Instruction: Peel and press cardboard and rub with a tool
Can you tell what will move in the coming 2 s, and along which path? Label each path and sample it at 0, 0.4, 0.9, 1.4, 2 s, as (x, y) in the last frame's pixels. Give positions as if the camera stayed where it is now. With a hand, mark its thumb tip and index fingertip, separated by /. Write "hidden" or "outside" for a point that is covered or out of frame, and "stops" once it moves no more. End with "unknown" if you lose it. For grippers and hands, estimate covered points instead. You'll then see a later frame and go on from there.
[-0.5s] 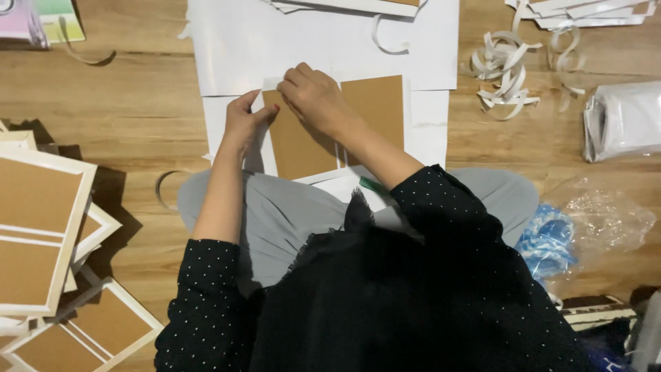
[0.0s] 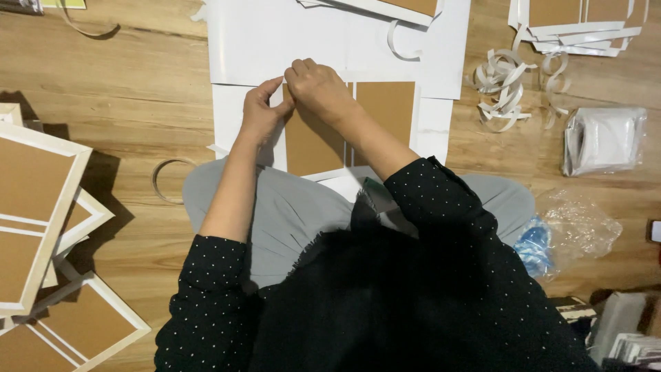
white tape backing strip: hidden hidden hidden (324, 57) (346, 58)
right hand: (310, 80)/(301, 85) (350, 48)/(349, 46) (302, 76)/(300, 74) (335, 52)/(337, 48) (423, 59)/(429, 46)

